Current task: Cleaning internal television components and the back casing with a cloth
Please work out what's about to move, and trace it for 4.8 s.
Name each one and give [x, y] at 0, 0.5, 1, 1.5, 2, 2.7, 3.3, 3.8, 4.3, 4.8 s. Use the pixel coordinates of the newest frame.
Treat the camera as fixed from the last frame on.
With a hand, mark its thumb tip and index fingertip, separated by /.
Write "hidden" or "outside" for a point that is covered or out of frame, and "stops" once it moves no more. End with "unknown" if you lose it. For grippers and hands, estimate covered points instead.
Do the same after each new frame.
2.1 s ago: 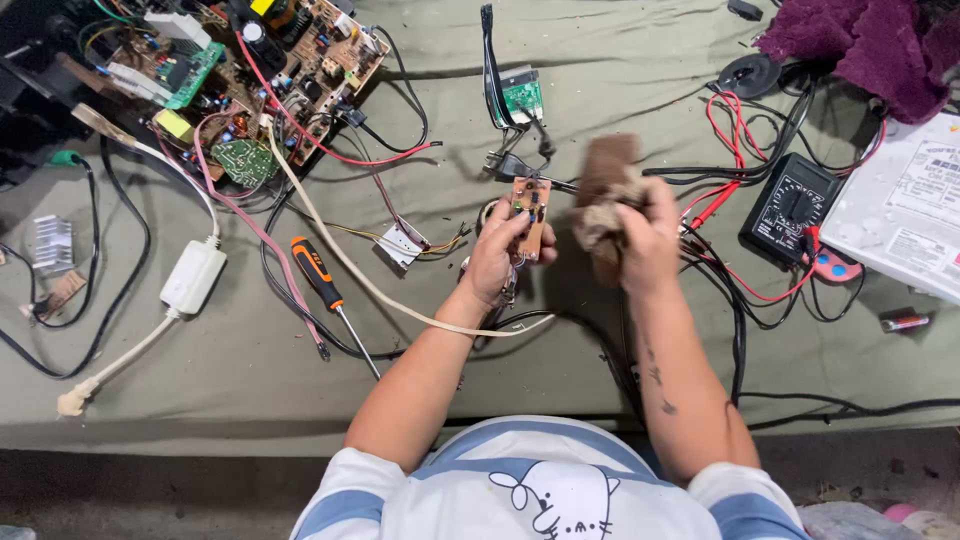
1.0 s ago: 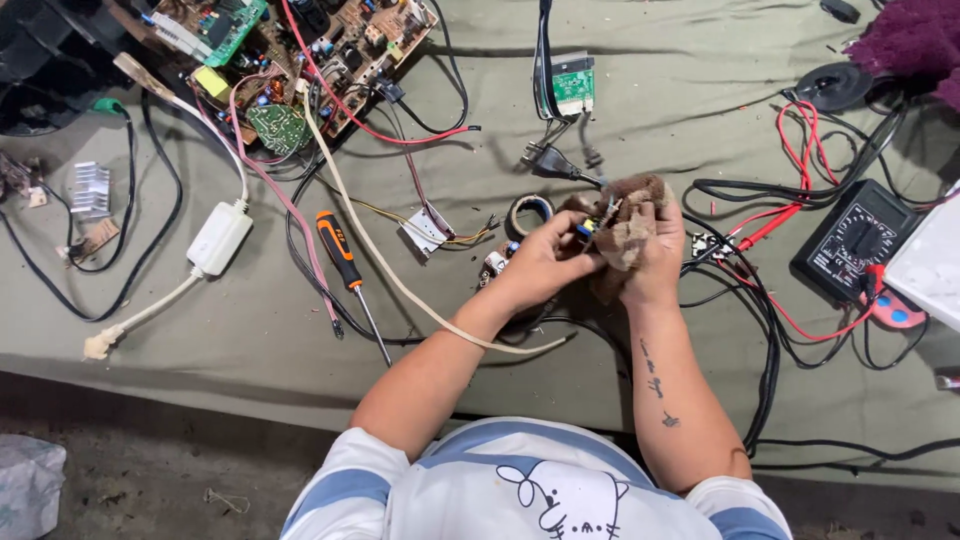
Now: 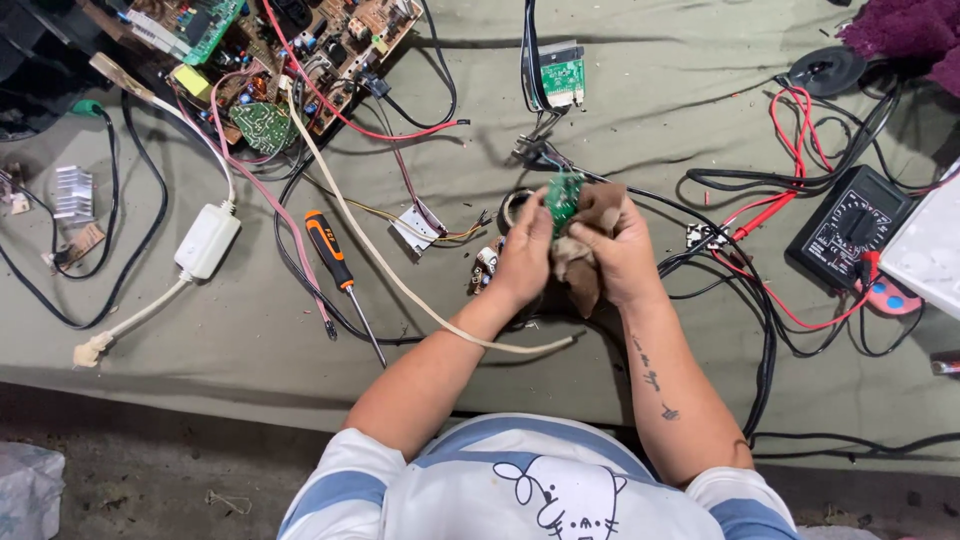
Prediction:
brown patterned cloth: [585, 243] [596, 241] [576, 243] [576, 247] [581, 244] [568, 261] [598, 239] [610, 235] stops
small green and tan circuit board: [562, 202] [544, 199] [544, 196] [546, 195] [526, 203] [517, 209] [540, 250] [573, 261] [564, 258] [555, 259]
left hand: [538, 206]/[545, 184] [518, 195]/[547, 189] [525, 198]/[539, 173] [532, 188]/[546, 164] [563, 212]/[531, 179] [534, 200]/[512, 181] [548, 227]/[561, 217] [588, 237]/[595, 234] [568, 240]/[586, 212] [568, 218]/[571, 207]
right hand: [564, 230]/[582, 210] [595, 210]/[596, 202] [564, 214]/[576, 197] [574, 206]/[576, 193] [557, 221]/[565, 229] [554, 235]/[568, 241] [625, 200]/[626, 184] [602, 202]/[625, 196] [626, 191]/[628, 188] [642, 188]/[643, 195]

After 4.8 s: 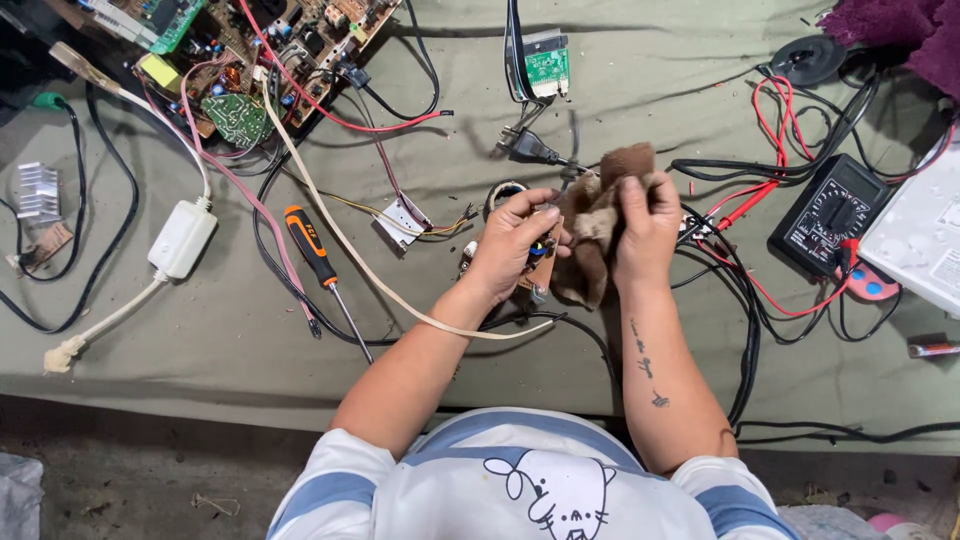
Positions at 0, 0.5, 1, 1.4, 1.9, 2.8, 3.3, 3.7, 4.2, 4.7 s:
brown patterned cloth: [597, 222] [590, 213] [583, 222] [579, 231] [584, 225] [597, 221] [677, 228] [709, 216] [528, 255] [592, 280]
small green and tan circuit board: [542, 252] [542, 263] [550, 276] hidden hidden hidden [473, 270] [440, 233] [490, 258] [561, 271]
left hand: [553, 211]/[556, 199] [556, 214]/[559, 229] [567, 231]/[567, 255] [564, 245]/[573, 240] [564, 234]/[573, 246] [586, 254]/[588, 249] [477, 223]/[487, 212] [403, 208]/[406, 181] [483, 232]/[485, 209] [581, 270]/[587, 240]
right hand: [627, 179]/[628, 186] [620, 185]/[619, 170] [578, 228]/[585, 184] [560, 223]/[564, 190] [590, 185]/[587, 184] [618, 180]/[603, 184] [733, 169]/[746, 151] [787, 157]/[784, 139] [518, 270]/[509, 232] [563, 278]/[561, 267]

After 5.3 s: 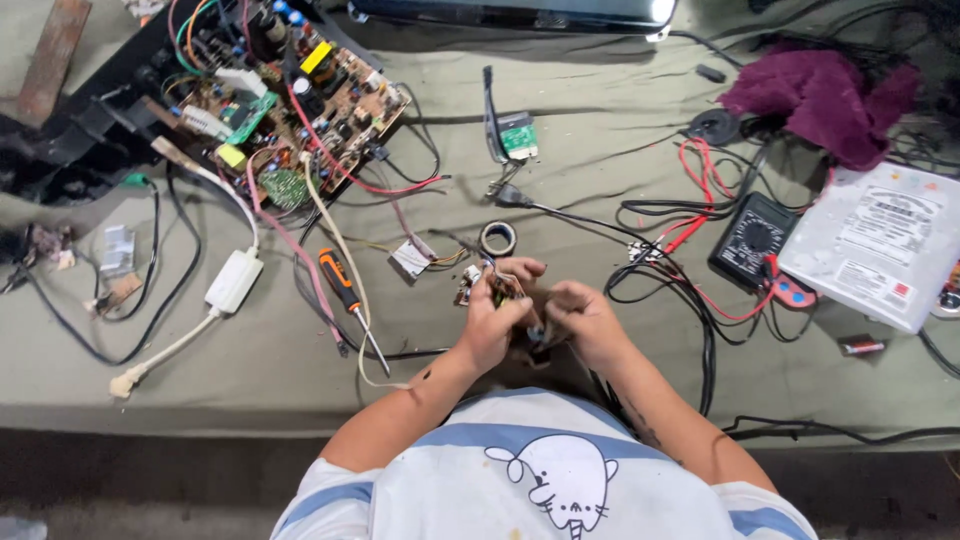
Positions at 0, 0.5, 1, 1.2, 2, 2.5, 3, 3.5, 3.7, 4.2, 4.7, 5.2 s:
brown patterned cloth: [546, 322] [557, 303] [659, 283] [667, 282] [673, 277] [646, 263] [524, 230] [610, 278] [595, 265] [592, 278] [568, 271] [636, 270]
small green and tan circuit board: [513, 300] [491, 292] [259, 249] [211, 232] [225, 212] stops
white adapter box with cable: [233, 280] [233, 280] [233, 280] [233, 280] [178, 261] [321, 242] [519, 280] [578, 360] [561, 347] [556, 363] [548, 329] [543, 365]
left hand: [535, 304]/[528, 284] [507, 279]/[487, 249] [231, 231]/[253, 226] [189, 226]/[207, 231] [200, 272]/[181, 259] [336, 269]/[319, 202] [547, 308]/[534, 239] [575, 395]/[548, 374] [586, 376]/[568, 318] [562, 402]/[552, 404] [579, 357]/[568, 343] [552, 363]/[571, 354]
right hand: [548, 308]/[547, 300] [566, 290]/[575, 286] [732, 249]/[717, 238] [748, 255]/[734, 239] [754, 254]/[755, 249] [705, 240]/[682, 223] [542, 285]/[513, 254] [686, 210]/[656, 223] [630, 234]/[606, 237] [709, 203]/[675, 225] [584, 260]/[578, 252] [656, 254]/[657, 220]

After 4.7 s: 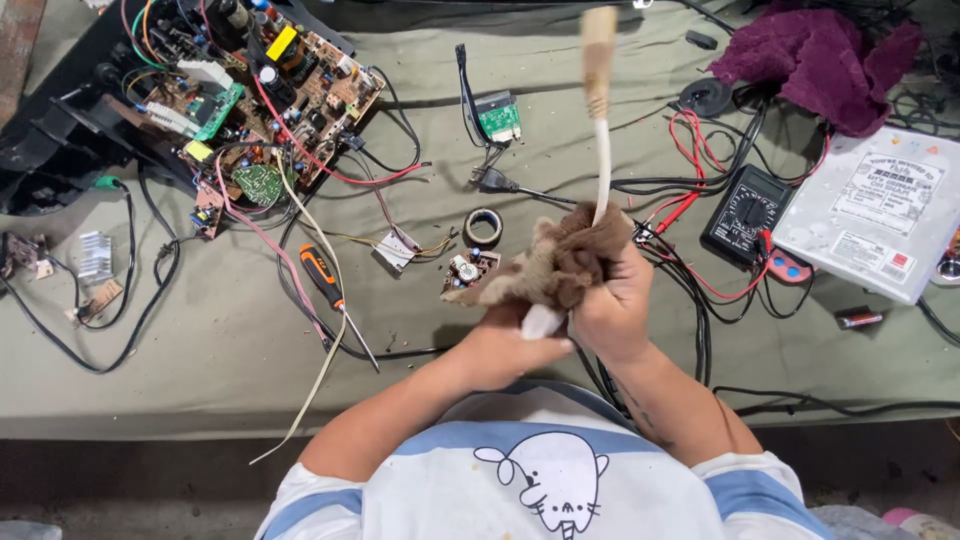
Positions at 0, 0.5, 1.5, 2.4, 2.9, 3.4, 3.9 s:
brown patterned cloth: [558, 261] [630, 257] [694, 243] [703, 218] [556, 264] [564, 235] [556, 278]
white adapter box with cable: [542, 320] [537, 359] [552, 359] [431, 243] [510, 304] [565, 275] [519, 312]
left hand: [574, 348]/[564, 333] [546, 356]/[567, 345] [560, 393]/[578, 355] [445, 283]/[407, 212] [502, 341]/[505, 284] [537, 381]/[550, 353] [524, 346]/[527, 263]
right hand: [575, 249]/[568, 241] [648, 241]/[649, 203] [745, 218]/[729, 206] [733, 213]/[758, 175] [590, 230]/[602, 237] [624, 197]/[713, 156] [548, 265]/[551, 250]

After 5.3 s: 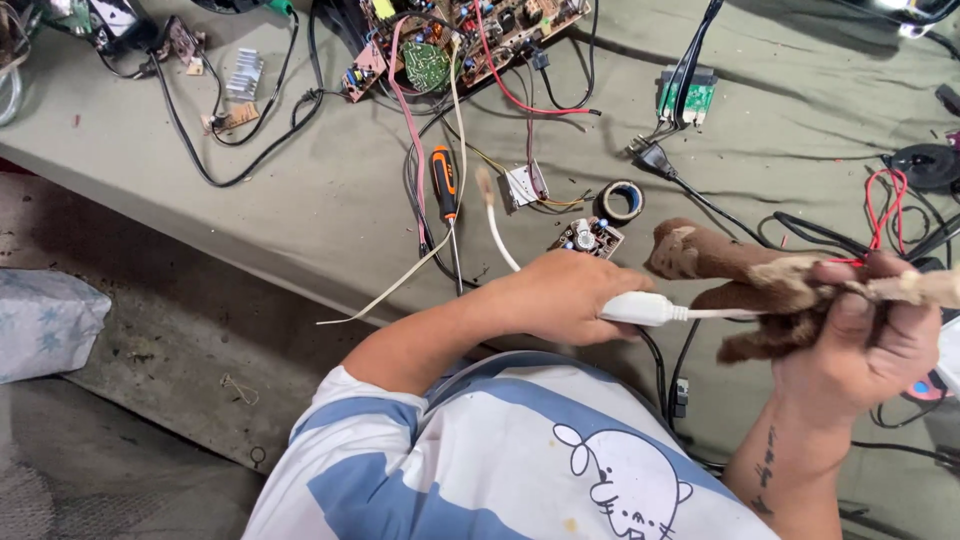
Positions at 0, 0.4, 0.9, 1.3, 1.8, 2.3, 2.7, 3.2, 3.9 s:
brown patterned cloth: [758, 288] [738, 328] [862, 352] [899, 369] [870, 350] [820, 335] stops
white adapter box with cable: [638, 309] [542, 202] [317, 106] [328, 120] [353, 133] stops
small black electronic component: [681, 395] [681, 395] [681, 395] [681, 395] [681, 395] [694, 412] [690, 383] [640, 304] [600, 295]
small round metal part: [531, 330] [531, 330] [531, 330] [531, 330] [531, 330] [560, 321] [584, 295] [595, 296] [571, 281]
left hand: [627, 334]/[647, 295] [530, 225]/[555, 171] [337, 124]/[300, 79] [352, 138]/[312, 98] [528, 294]/[527, 278] [556, 334]/[568, 314] [584, 305]/[590, 285] [600, 303]/[612, 281] [553, 236]/[568, 243]
right hand: [855, 294]/[882, 267] [820, 296]/[812, 283] outside/[951, 345] outside [821, 369]/[857, 335] [684, 435]/[704, 416] [687, 408]/[696, 382] [623, 316]/[644, 304] [599, 304]/[603, 295]

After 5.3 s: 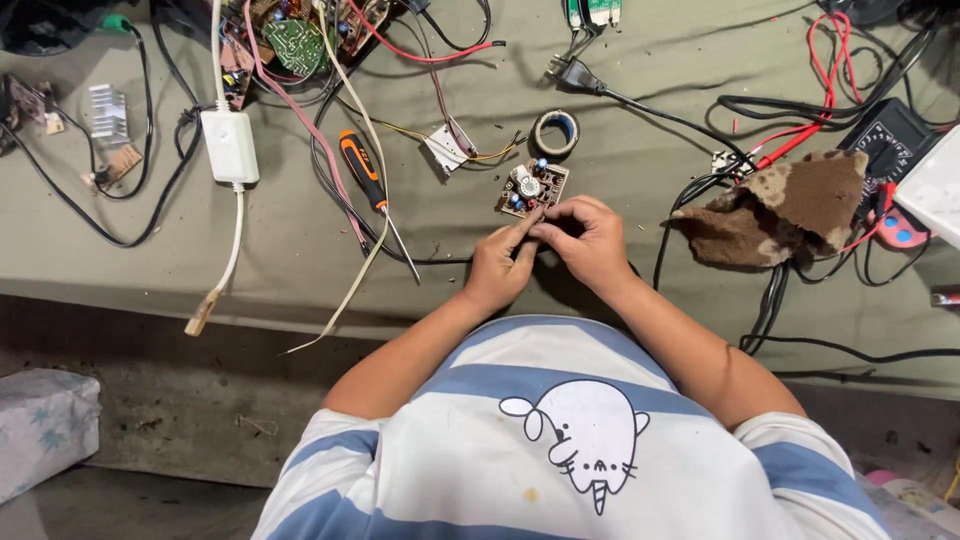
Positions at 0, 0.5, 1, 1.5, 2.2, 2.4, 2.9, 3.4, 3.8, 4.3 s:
brown patterned cloth: [777, 210] [777, 210] [777, 210] [777, 210] [777, 210] [777, 210] [777, 210] [777, 210] [777, 210] [796, 178]
small black electronic component: hidden [555, 223] [544, 213] [551, 212] [564, 227] [566, 220] [571, 230] [570, 236] [571, 240] [542, 200]
left hand: [532, 243]/[542, 210] [540, 231]/[556, 213] [535, 223]/[545, 206] [545, 227]/[550, 200] [561, 234]/[567, 219] [556, 232]/[563, 215] [556, 239]/[569, 221] [556, 244]/[567, 229] [561, 247]/[573, 234] [530, 210]/[536, 194]
right hand: [534, 230]/[546, 217] [567, 216]/[567, 226] [579, 220]/[582, 231] [581, 227]/[594, 215] [576, 232]/[575, 227] [575, 233]/[572, 231] [580, 233]/[597, 257] [577, 237]/[586, 257] [579, 235]/[586, 259] [701, 225]/[737, 192]

